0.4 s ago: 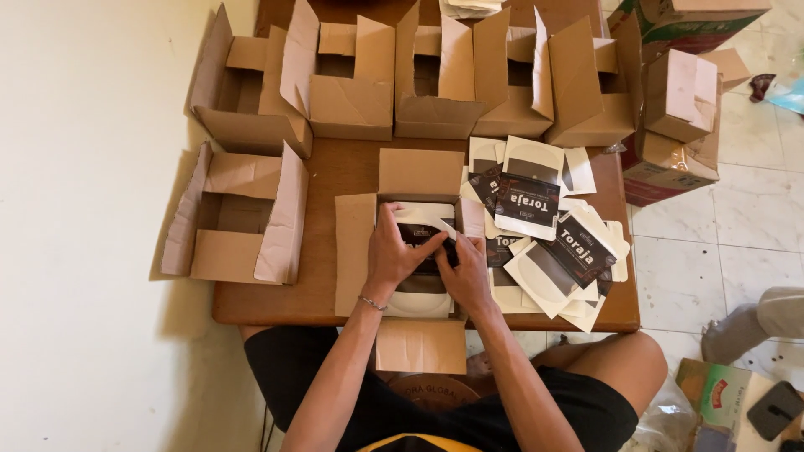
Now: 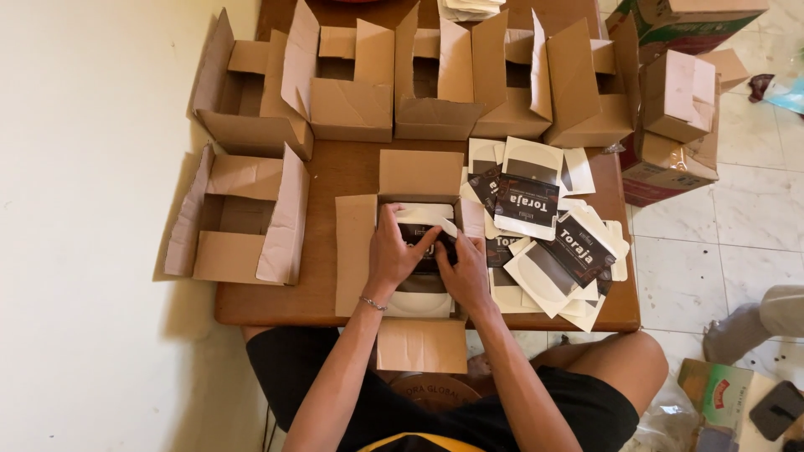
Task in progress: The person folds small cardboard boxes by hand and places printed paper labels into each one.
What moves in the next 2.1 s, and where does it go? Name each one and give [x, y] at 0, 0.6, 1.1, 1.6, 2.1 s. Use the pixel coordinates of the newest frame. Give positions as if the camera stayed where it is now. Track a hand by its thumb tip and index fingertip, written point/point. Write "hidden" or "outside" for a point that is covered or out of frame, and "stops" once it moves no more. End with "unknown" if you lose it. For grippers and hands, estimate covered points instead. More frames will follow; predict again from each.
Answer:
left hand: [441, 231]/[402, 209] [403, 226]/[411, 217] [392, 224]/[413, 214] [392, 227]/[411, 222] [393, 229]/[410, 225]
right hand: [437, 246]/[442, 246] [453, 233]/[460, 224] [462, 228]/[449, 228] [459, 231]/[451, 232] [460, 233]/[455, 232]

